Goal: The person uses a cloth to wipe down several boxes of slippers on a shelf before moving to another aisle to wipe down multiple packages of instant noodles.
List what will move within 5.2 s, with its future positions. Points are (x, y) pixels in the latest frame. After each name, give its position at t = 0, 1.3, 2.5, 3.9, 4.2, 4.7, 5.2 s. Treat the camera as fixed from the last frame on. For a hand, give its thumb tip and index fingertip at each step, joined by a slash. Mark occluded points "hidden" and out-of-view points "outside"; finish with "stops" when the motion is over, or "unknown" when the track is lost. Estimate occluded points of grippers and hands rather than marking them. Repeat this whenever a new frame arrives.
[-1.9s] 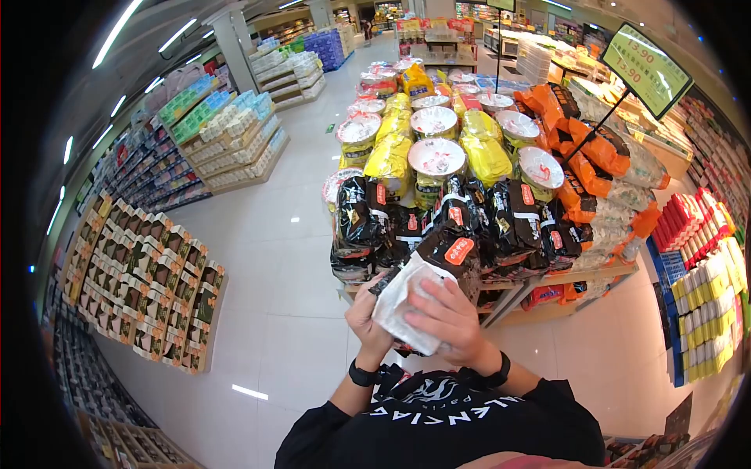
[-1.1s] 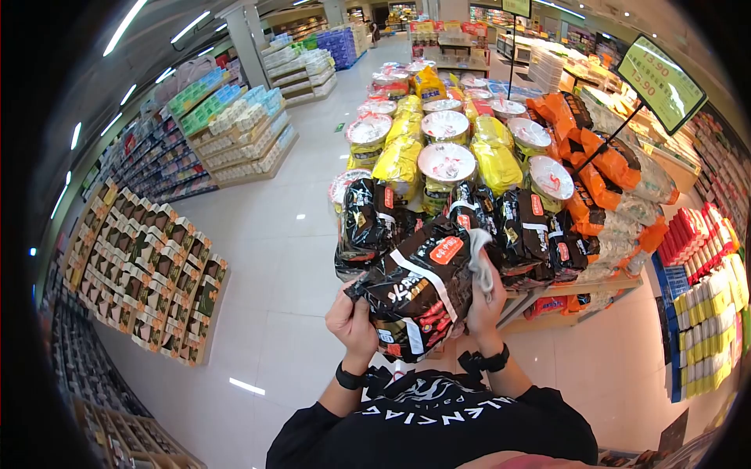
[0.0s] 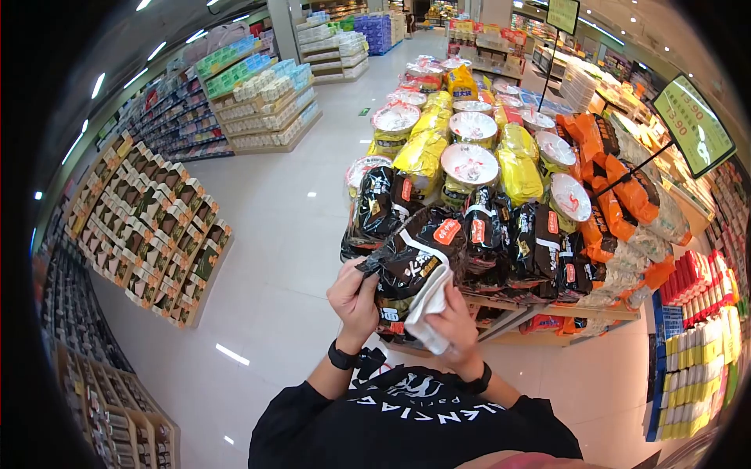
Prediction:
white cleaning cloth: (429, 310) (465, 257) hidden (427, 294) (421, 285) (399, 299) (447, 262)
black instant noodle multipack: (417, 264) (403, 260) (417, 268) (370, 259) (389, 272) (390, 265) (387, 276)
left hand: (375, 273)/(376, 265) (353, 273)/(354, 264) (368, 287)/(368, 276) (353, 274)/(378, 262) (372, 280)/(398, 271) (378, 282)/(397, 272) (368, 282)/(394, 275)
right hand: (420, 329)/(425, 312) (454, 268)/(443, 257) (453, 280)/(427, 272) (421, 315)/(415, 294) (421, 308)/(410, 288) (408, 323)/(393, 306) (443, 285)/(444, 256)

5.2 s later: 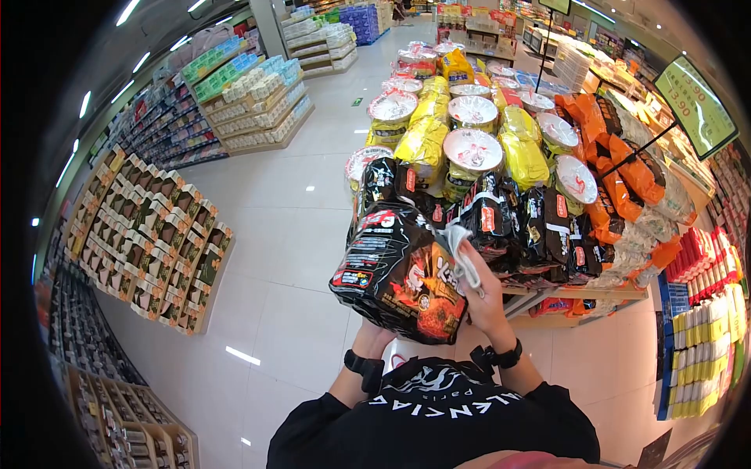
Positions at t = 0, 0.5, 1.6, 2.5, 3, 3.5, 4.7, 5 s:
white cleaning cloth: (461, 256) (461, 268) (510, 254) (504, 272) (500, 281) (477, 253) (523, 272) (532, 279)
black instant noodle multipack: (399, 273) (401, 254) (433, 260) (448, 273) (455, 265) (443, 215) (462, 209) (462, 209)
left hand: (379, 279)/(405, 271) (370, 277)/(400, 265) (371, 268)/(392, 261) (395, 274)/(402, 254) (428, 271)/(411, 239) (419, 252)/(417, 213) (512, 244)/(500, 209) (516, 240)/(510, 218)
right hand: (459, 279)/(458, 249) (458, 289)/(454, 266) (501, 265)/(501, 251) (485, 298)/(466, 288) (485, 288)/(494, 273) (461, 259)/(470, 243) (527, 278)/(531, 267) (534, 285)/(537, 273)

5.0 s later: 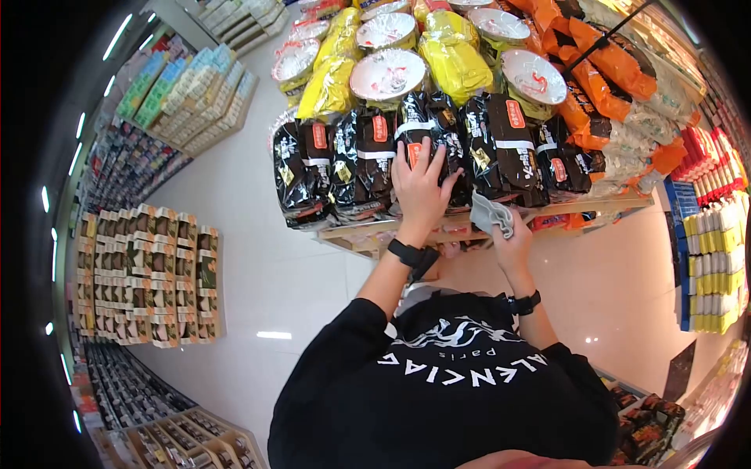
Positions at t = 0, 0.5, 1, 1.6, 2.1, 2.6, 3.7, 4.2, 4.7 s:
white cleaning cloth: (492, 216) (486, 211) (485, 218) (394, 283) (413, 300) (417, 318) (470, 252) (377, 328) (495, 234)
black instant noodle multipack: (428, 138) (425, 144) (407, 215) (409, 229) (405, 250) (401, 250) (369, 237) (351, 229) (362, 246)
left hand: (457, 173)/(440, 147) (424, 163)/(425, 151) (353, 227)/(356, 215) (368, 263)/(371, 255) (352, 284)/(356, 267) (327, 288)/(341, 277) (322, 285)/(344, 258) (360, 295)/(377, 273) (361, 296)/(376, 275)
right hand: (496, 223)/(498, 207) (494, 213)/(504, 193) (490, 219)/(492, 207) (421, 294)/(400, 283) (426, 311)/(413, 304) (429, 333)/(416, 326) (479, 266)/(478, 232) (395, 343)/(374, 350) (489, 261)/(493, 228)

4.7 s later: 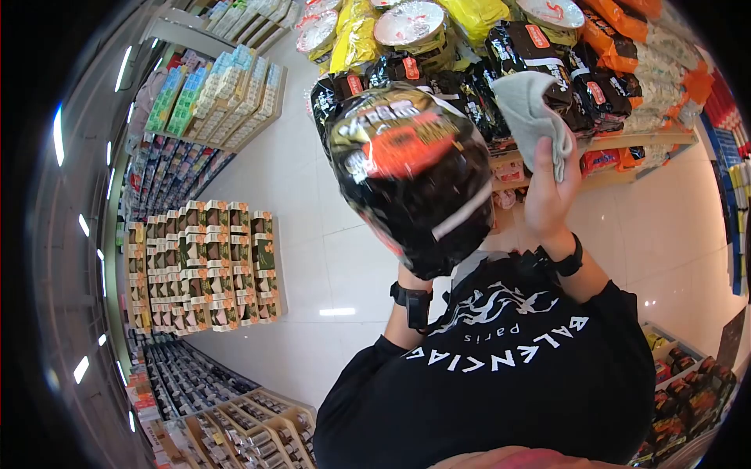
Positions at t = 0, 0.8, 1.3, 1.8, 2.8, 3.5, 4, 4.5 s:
white cleaning cloth: (535, 115) (478, 220) hidden hidden (488, 161) (499, 165) (530, 208) (537, 256)
black instant noodle multipack: (411, 176) (424, 182) (465, 205) (494, 181) (441, 204) (457, 205) (433, 205) (488, 177)
left hand: (413, 218)/(427, 199) (377, 203)/(395, 184) (390, 219)/(411, 200) (433, 191)/(403, 165) (414, 200)/(438, 183) (428, 204)/(446, 189) (423, 202)/(441, 187) (437, 158)/(421, 134)
right hand: (535, 143)/(532, 111) (510, 265)/(476, 254) (515, 209)/(492, 191) (531, 179)/(505, 170) (498, 190)/(483, 157) (504, 189)/(493, 159) (537, 198)/(530, 188) (516, 241)/(513, 171)

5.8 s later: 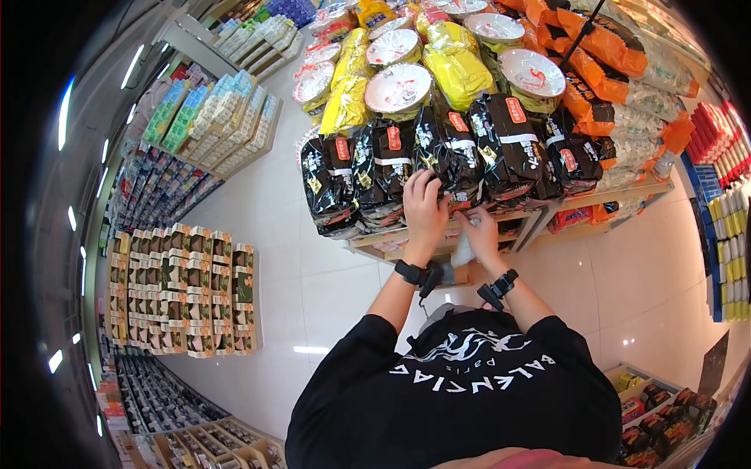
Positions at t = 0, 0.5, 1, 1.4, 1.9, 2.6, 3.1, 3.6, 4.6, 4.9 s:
white cleaning cloth: (465, 246) (459, 241) (435, 300) (439, 299) (465, 306) (528, 312) (537, 317) (563, 336) (590, 336) (590, 331)
left hand: (446, 195)/(437, 181) (445, 238)/(435, 202) (432, 302)/(439, 287) (433, 307)/(433, 281) (453, 298)/(455, 277) (519, 317)/(522, 306) (527, 312)/(532, 311) (563, 333)/(567, 319) (583, 326)/(582, 319) (583, 320)/(581, 314)
right hand: (456, 216)/(467, 216) (456, 215)/(466, 211) (436, 285)/(438, 272) (451, 309)/(466, 290) (484, 323)/(491, 319) (541, 316)/(554, 300) (543, 331)/(546, 326) (577, 323)/(581, 318) (605, 329)/(600, 325) (607, 327)/(603, 322)

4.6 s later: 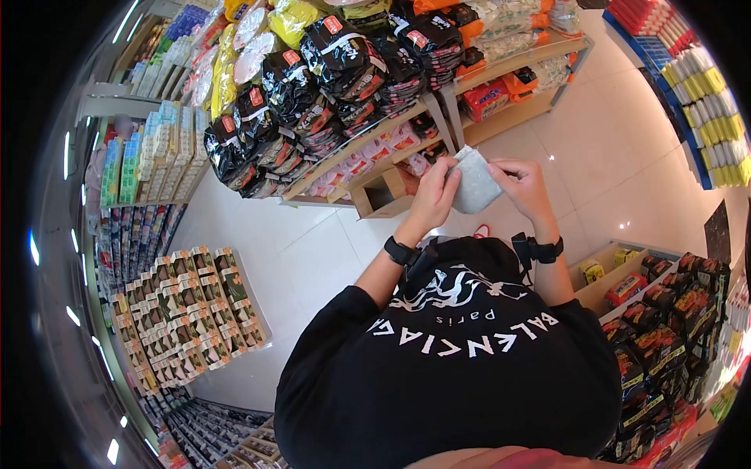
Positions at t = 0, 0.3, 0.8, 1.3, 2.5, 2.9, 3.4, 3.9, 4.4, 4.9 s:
white cleaning cloth: (475, 182) (475, 177) (476, 176) (459, 160) (455, 149) (430, 111) (392, 77) (392, 76) (389, 88) (393, 80)
left hand: (457, 172)/(458, 167) (458, 167)/(457, 162) (462, 168)/(458, 158) (454, 157)/(455, 146) (433, 126)/(451, 118) (423, 115)/(422, 93) (384, 93)/(379, 95) (392, 95)/(388, 75) (381, 94)/(382, 79) (326, 64)/(313, 64)
right hand: (490, 168)/(487, 166) (494, 165)/(491, 164) (490, 162)/(491, 155) (485, 156)/(476, 146) (488, 152)/(464, 146) (454, 110)/(436, 99) (416, 74)/(416, 60) (404, 82)/(401, 70) (399, 58)/(392, 49) (388, 76)/(397, 69)

